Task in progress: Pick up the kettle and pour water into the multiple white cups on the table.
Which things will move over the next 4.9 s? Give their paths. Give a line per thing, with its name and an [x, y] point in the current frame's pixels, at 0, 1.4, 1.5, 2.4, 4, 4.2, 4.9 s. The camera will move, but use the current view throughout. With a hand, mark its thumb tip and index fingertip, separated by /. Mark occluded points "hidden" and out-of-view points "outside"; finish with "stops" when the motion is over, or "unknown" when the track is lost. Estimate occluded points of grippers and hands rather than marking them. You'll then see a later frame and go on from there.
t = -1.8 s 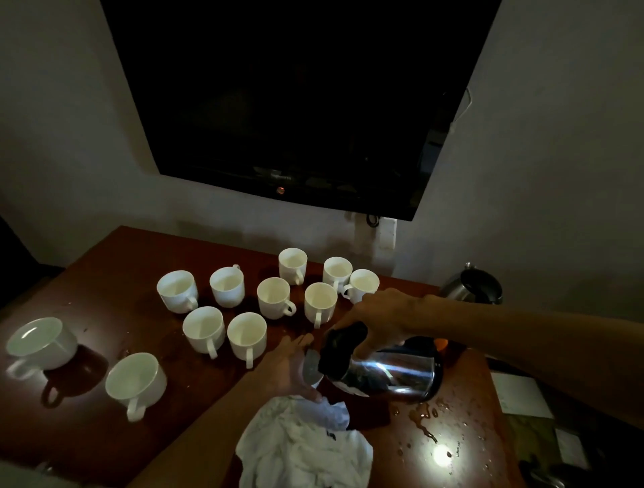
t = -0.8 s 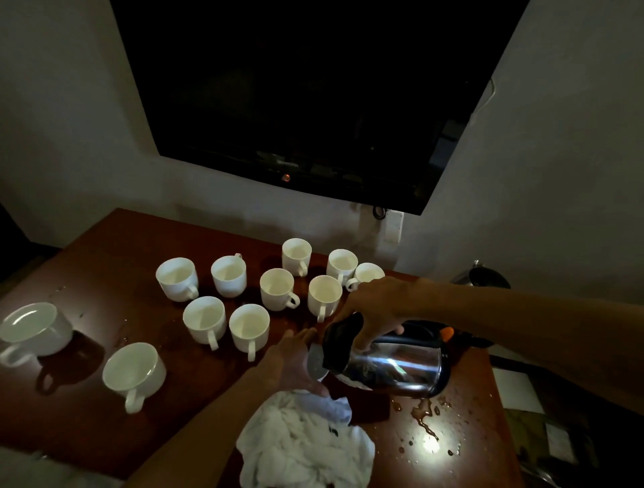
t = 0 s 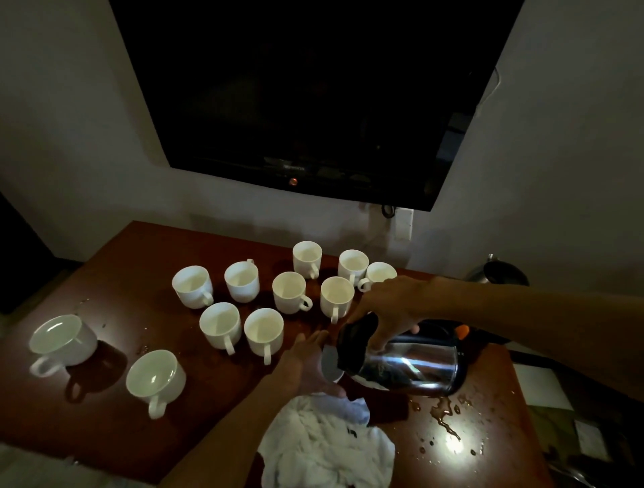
steel kettle with black lid and orange switch: [404, 358] [369, 368] [366, 367] [354, 362] [364, 360] [365, 354] [362, 346]
white cup: [330, 364] [230, 393] [219, 396] [198, 389] stops
white cup: [264, 331] [264, 331] [264, 331] [264, 331] [283, 352] [289, 353] hidden
left hand: [348, 394]/[329, 334] [261, 417]/[226, 371] [249, 418]/[213, 379] [247, 374]/[221, 348] [294, 380]/[282, 324] [300, 380]/[290, 324] unknown
right hand: [364, 347]/[345, 325] [369, 345]/[354, 307] [369, 347]/[352, 304] [355, 340]/[343, 300] [340, 337]/[323, 307] [334, 333]/[316, 304] [323, 332]/[303, 303]

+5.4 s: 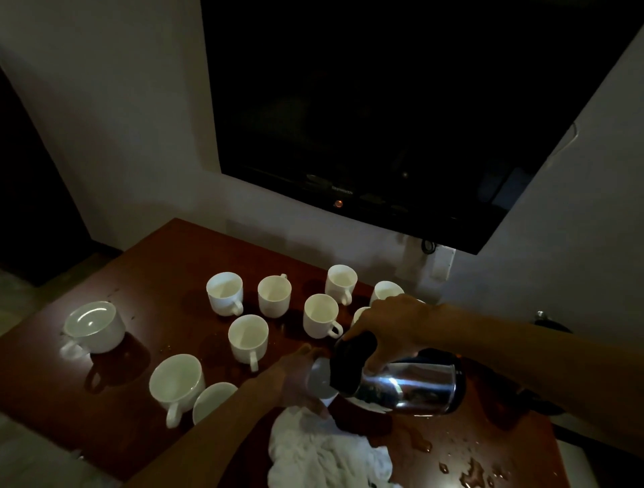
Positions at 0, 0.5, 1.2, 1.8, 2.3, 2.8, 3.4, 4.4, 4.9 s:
steel kettle with black lid and orange switch: [399, 380] [394, 374] [396, 374] [395, 372] [396, 378] [396, 391] [418, 401] [373, 371] [372, 370]
white cup: hidden [317, 380] [315, 381] [316, 381] [317, 380] [322, 376] [313, 338] [188, 307] [189, 318]
right hand: [359, 364]/[339, 332] [353, 356]/[337, 335] [356, 359]/[342, 339] [356, 356]/[341, 335] [371, 360]/[350, 329] [397, 363]/[377, 329] [414, 374]/[404, 331] [373, 352]/[361, 310] [373, 352]/[361, 309]

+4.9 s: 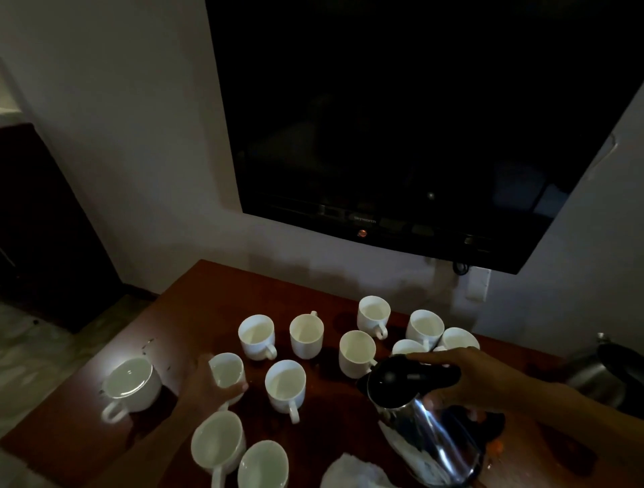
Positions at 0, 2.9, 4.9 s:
steel kettle with black lid and orange switch: [428, 425] [590, 475] [549, 414]
white cup: [286, 386] [446, 476] [413, 408]
left hand: [248, 387]/[214, 360] outside/[439, 427] [420, 446]/[428, 368]
right hand: [426, 405]/[405, 353] [506, 459]/[458, 405] [482, 377]/[450, 336]

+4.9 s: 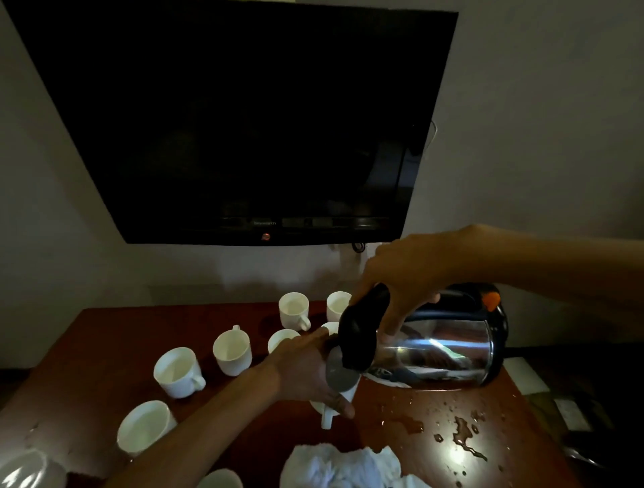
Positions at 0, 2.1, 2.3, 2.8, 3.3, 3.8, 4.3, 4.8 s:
steel kettle with black lid and orange switch: [425, 345] [420, 335] [418, 348] [387, 365] [309, 352] [233, 357] [193, 358] [194, 357]
white cup: [336, 380] [338, 373] [330, 370] [292, 381] [166, 370] [71, 361] [89, 376] [88, 380]
left hand: [349, 409]/[344, 342] [351, 400]/[344, 343] [347, 401]/[342, 346] [313, 410]/[303, 346] [200, 389]/[189, 333] [108, 373]/[97, 334] [122, 391]/[107, 355] [132, 380]/[108, 341]
right hand: [377, 335]/[351, 310] [383, 338]/[353, 310] [387, 337]/[352, 307] [384, 339]/[357, 303] [305, 331]/[295, 295] [231, 333]/[235, 290] [193, 338]/[190, 302] [195, 334]/[190, 300]

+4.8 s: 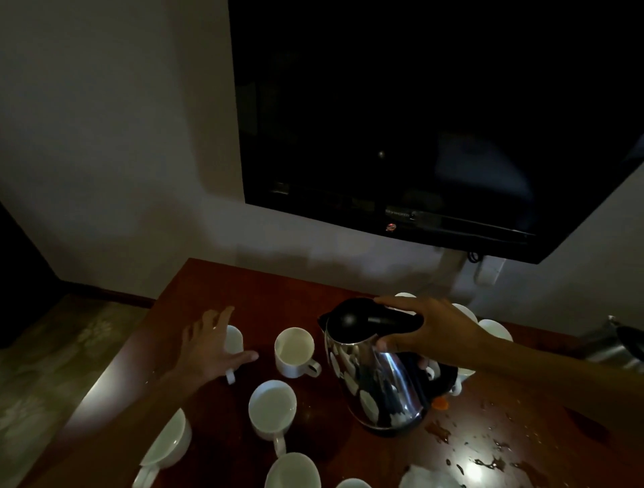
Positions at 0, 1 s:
steel kettle with black lid and orange switch: [376, 369] [471, 384]
white cup: [295, 352] [352, 353]
left hand: [259, 354]/[231, 305] [370, 388]/[353, 325]
right hand: [377, 342]/[369, 300] [479, 361]/[461, 307]

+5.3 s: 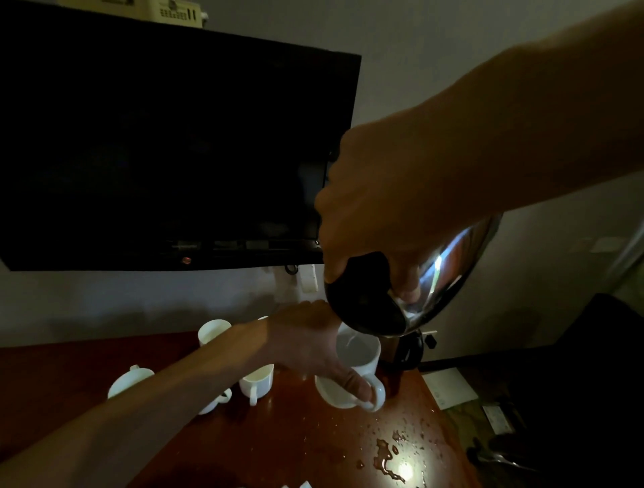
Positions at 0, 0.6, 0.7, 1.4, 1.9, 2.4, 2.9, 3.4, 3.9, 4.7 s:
steel kettle with black lid and orange switch: hidden hidden hidden [300, 347] [175, 385] [59, 357] [4, 313] outside outside outside
white cup: hidden hidden hidden [209, 386] [69, 422] outside [20, 406] [45, 413] [48, 414] [39, 414]

